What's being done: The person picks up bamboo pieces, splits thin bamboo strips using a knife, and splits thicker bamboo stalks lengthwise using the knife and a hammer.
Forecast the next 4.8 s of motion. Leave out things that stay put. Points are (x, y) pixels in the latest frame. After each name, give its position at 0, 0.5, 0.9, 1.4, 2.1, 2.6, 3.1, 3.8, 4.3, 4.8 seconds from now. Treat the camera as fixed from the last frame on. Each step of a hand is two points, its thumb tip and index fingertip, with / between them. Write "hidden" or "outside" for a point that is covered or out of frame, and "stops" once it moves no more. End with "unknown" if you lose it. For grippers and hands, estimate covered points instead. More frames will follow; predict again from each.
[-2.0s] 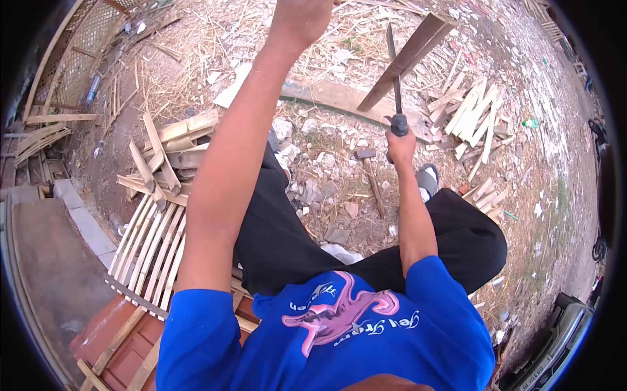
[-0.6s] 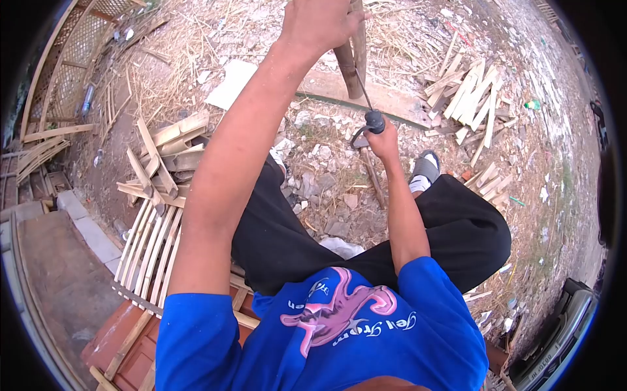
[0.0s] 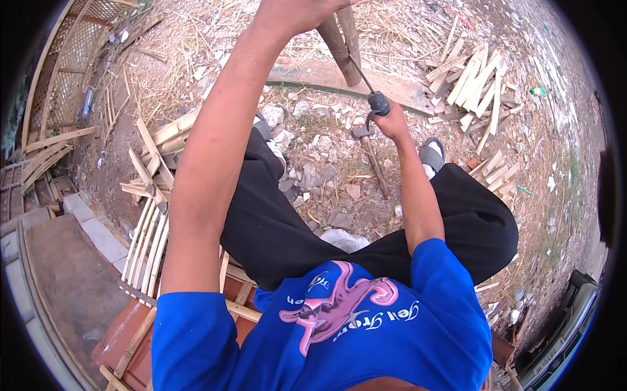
machete with black handle: (370, 88) (361, 82) (380, 88) (372, 98) (370, 85) (361, 83) (357, 93) (366, 89) (405, 111) (422, 108)
thin bamboo slat: (334, 41) (333, 31) (392, 42) (352, 48) (329, 49) (310, 50) (311, 57) (308, 58) (296, 65) (304, 9)
narrow pale bamboo strip: (350, 34) (350, 28) (360, 32) (371, 36) (344, 43) (401, 81) stops
left hand: outside outside outside (376, 13)/outside outside outside (301, 11)/(291, 9) (285, 18)/(282, 13) (257, 65)/(255, 42) (261, 29)/(262, 15)
right hand: (371, 115)/(372, 104) (360, 109)/(368, 97) (369, 114)/(373, 107) (360, 119)/(364, 113) (371, 117)/(371, 106) (364, 128)/(363, 118) (355, 136)/(359, 132) (357, 134)/(364, 128) (390, 146)/(404, 145) (374, 116)/(376, 118)

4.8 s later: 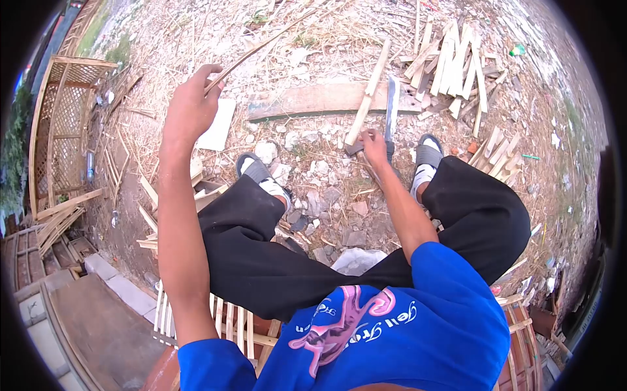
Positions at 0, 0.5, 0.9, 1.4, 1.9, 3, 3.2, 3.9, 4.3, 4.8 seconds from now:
thin bamboo slat: (261, 46) (366, 83) (439, 50) (438, 64) stops
narrow pale bamboo strip: (368, 93) (368, 93) (368, 93) (373, 84) (412, 30) (467, 65) (467, 65) hidden hidden hidden
left hand: (220, 84)/(217, 69) (331, 140)/(327, 111) (311, 143)/(311, 114) (302, 137)/(300, 109) (307, 142)/(306, 111) (310, 149)/(311, 117) (317, 148)/(320, 117) (235, 95)/(222, 85) (173, 226)/(160, 221) (188, 257)/(173, 258)
right hand: (361, 131)/(365, 131) (357, 93)/(362, 85) (410, 70)/(418, 69) (344, 126)/(352, 130) (381, 74)/(381, 77) (415, 139)/(415, 143) (435, 123)/(433, 126) (440, 46)/(438, 40) (473, 147)/(467, 127) (479, 127)/(474, 114)

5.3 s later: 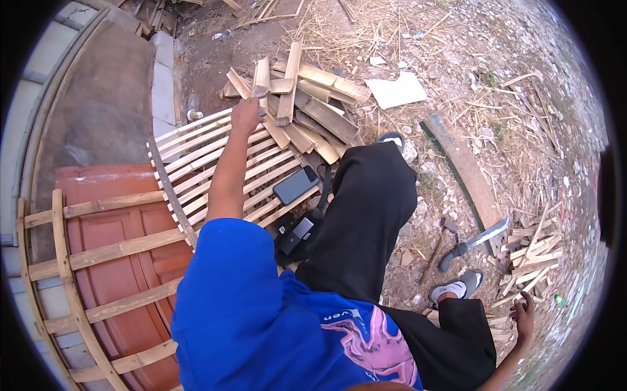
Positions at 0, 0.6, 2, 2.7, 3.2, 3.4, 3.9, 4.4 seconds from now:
machete with black handle: (473, 242) (473, 242) (473, 242) (475, 241) (525, 240) (572, 233) (559, 229) (556, 217)
thick brown bamboo piece: (261, 80) (230, 62) (512, 164) (520, 159) (530, 169) (532, 173) (533, 179) (531, 178)
left hand: (262, 120)/(255, 105) (181, 33)/(181, 34) (563, 188)/(556, 174) (567, 161)/(561, 153) (575, 169)/(568, 164) (576, 173)/(569, 168) (579, 182)/(571, 179) (578, 179)/(570, 177)
right hand: (518, 302)/(523, 293) (528, 301)/(534, 289) (511, 270)/(515, 261) (451, 252)/(463, 259) (511, 247)/(513, 250) (556, 257)/(559, 254) (544, 266)/(549, 256) (542, 255)/(547, 248)

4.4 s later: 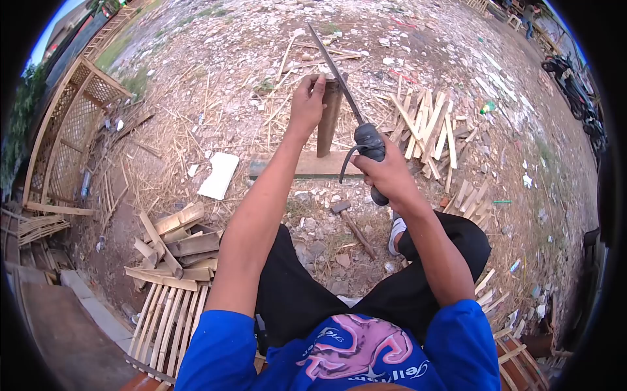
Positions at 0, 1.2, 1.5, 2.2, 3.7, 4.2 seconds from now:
machete with black handle: (357, 112) (342, 115) (342, 117) (342, 118) (335, 116) (340, 114)
thick brown bamboo piece: (329, 115) (333, 108) (334, 107) (332, 109) (330, 99) (335, 98)
left hand: (323, 76)/(326, 80) (319, 79)/(318, 80) (321, 77)/(319, 77) (318, 79)/(317, 80) (349, 119)/(351, 133) (349, 117)/(352, 132)
right hand: (354, 159)/(361, 144) (344, 160)/(352, 144) (345, 165)/(353, 144) (344, 164)/(351, 144) (341, 165)/(340, 149) (364, 141)/(376, 144)

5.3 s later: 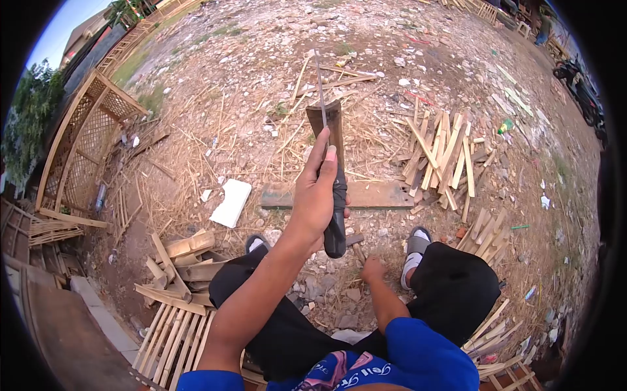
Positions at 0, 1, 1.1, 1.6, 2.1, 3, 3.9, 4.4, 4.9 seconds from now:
machete with black handle: (326, 137) (329, 132) (329, 130) (325, 132) (322, 134) (328, 135) (333, 136) (334, 138) (341, 134)
hammer with wooden handle: (362, 257) (383, 121) (358, 130) (306, 144) (313, 142) (293, 145) (368, 39) (321, 138) outside
thick brown bamboo piece: (329, 132) (312, 148) (313, 149) (309, 146) (307, 143) (311, 148) (314, 148) (314, 148) (324, 142)
left hand: (332, 153)/(327, 135) (343, 148)/(337, 128) (344, 147)/(337, 128) (340, 145)/(334, 126) (339, 146)/(333, 126) (342, 148)/(335, 128) (347, 149)/(341, 130) (345, 151)/(342, 132) (354, 153)/(350, 132)
right hand: (363, 271)/(372, 259) (414, 116)/(416, 111) (402, 120)/(410, 108) (371, 117)/(380, 111) (370, 117)/(383, 117) (374, 102)/(388, 106) outside (381, 110)/(391, 108) (423, 10)/(416, 29)

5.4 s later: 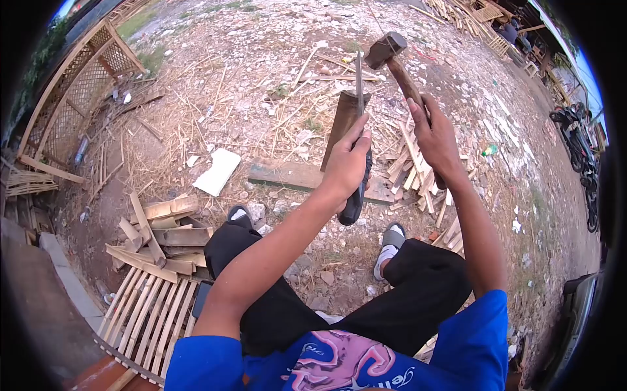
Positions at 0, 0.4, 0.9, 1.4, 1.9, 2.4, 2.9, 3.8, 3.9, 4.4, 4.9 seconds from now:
machete with black handle: (360, 119) (359, 118) (356, 123) (363, 123) (359, 130) (365, 129) (361, 138) (323, 134) (321, 131) (336, 137) (338, 132)
hammer with wooden handle: (413, 98) (429, 72) (396, 112) (443, 61) (404, 116) (439, 81) (396, 130) (409, 135) (408, 134) (397, 134) (397, 118)
thick brown bamboo piece: (343, 122) (341, 121) (335, 125) (338, 126) (335, 128) (339, 129) (339, 136) (343, 134) (343, 132) (354, 135) (353, 131)
left hand: (369, 137)/(368, 119) (368, 132)/(367, 115) (365, 134)/(364, 118) (369, 136)/(369, 118) (364, 138)/(370, 126) (370, 140)/(377, 132) (367, 150)/(368, 138) (335, 154)/(316, 150) (332, 149)/(314, 146) (333, 162)/(318, 144) (334, 155)/(321, 142)
right hand: (412, 103)/(417, 104) (425, 77)/(429, 77) (395, 117)/(401, 111) (437, 58)/(435, 61) (403, 121)/(409, 113) (432, 84)/(433, 79) (398, 138)/(404, 128) (408, 139)/(412, 134) (409, 140)/(412, 134) (397, 140)/(400, 133) (395, 128)/(400, 117)

